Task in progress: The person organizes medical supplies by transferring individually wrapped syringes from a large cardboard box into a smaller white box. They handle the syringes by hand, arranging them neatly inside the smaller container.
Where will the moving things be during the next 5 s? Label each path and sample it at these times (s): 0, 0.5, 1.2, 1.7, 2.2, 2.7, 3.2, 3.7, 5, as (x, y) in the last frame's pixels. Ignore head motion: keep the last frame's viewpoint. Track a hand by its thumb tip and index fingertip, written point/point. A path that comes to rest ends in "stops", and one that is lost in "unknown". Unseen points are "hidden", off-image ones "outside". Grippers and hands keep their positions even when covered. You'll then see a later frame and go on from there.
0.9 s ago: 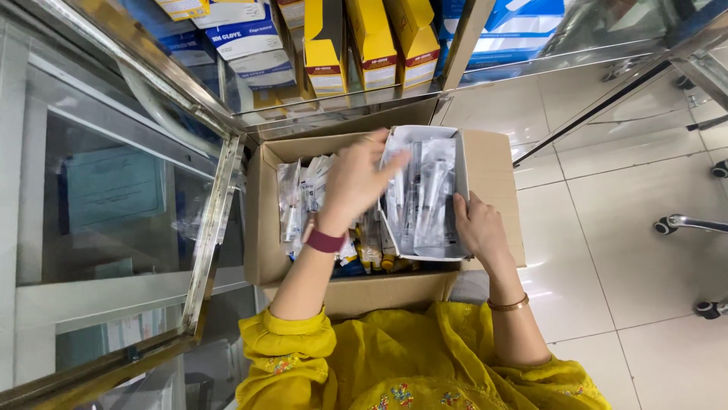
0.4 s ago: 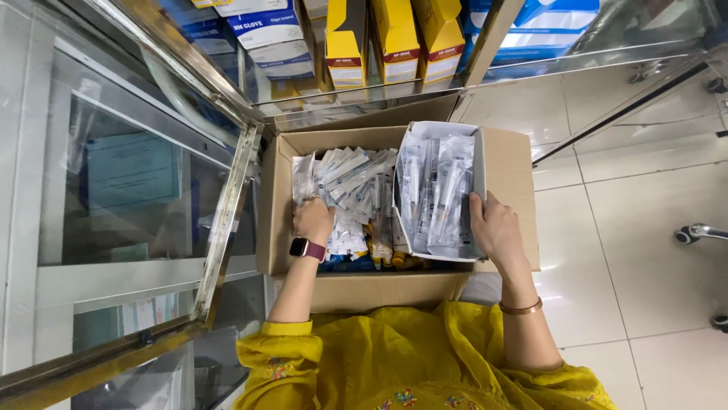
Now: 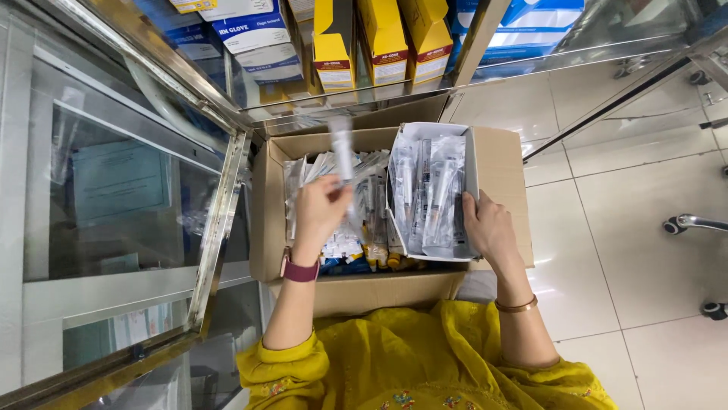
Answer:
wrapped syringe: (342, 154) (428, 186) (428, 186) hidden hidden hidden hidden hidden hidden
bunch of wrapped syringes: (377, 211) (376, 208) (366, 168) (413, 174) (424, 191) stops
wrapped syringe: (295, 191) (295, 191) (295, 191) (295, 191) (294, 191) (328, 153) (399, 178) stops
left hand: (344, 190)/(341, 186) (373, 197)/(364, 200) (370, 189)/(364, 201) (421, 188)/(405, 204) (305, 208)/(297, 210) (347, 187)/(332, 170) (427, 218)/(396, 190) (417, 228)/(385, 197) (377, 229)/(363, 197)
right hand: (467, 193)/(471, 205) (466, 193)/(470, 206) (465, 194)/(468, 206) (465, 195)/(469, 206) (465, 198)/(469, 206) (469, 198)/(471, 207) (468, 197)/(469, 203) (418, 210)/(424, 166) (550, 175)/(524, 160)

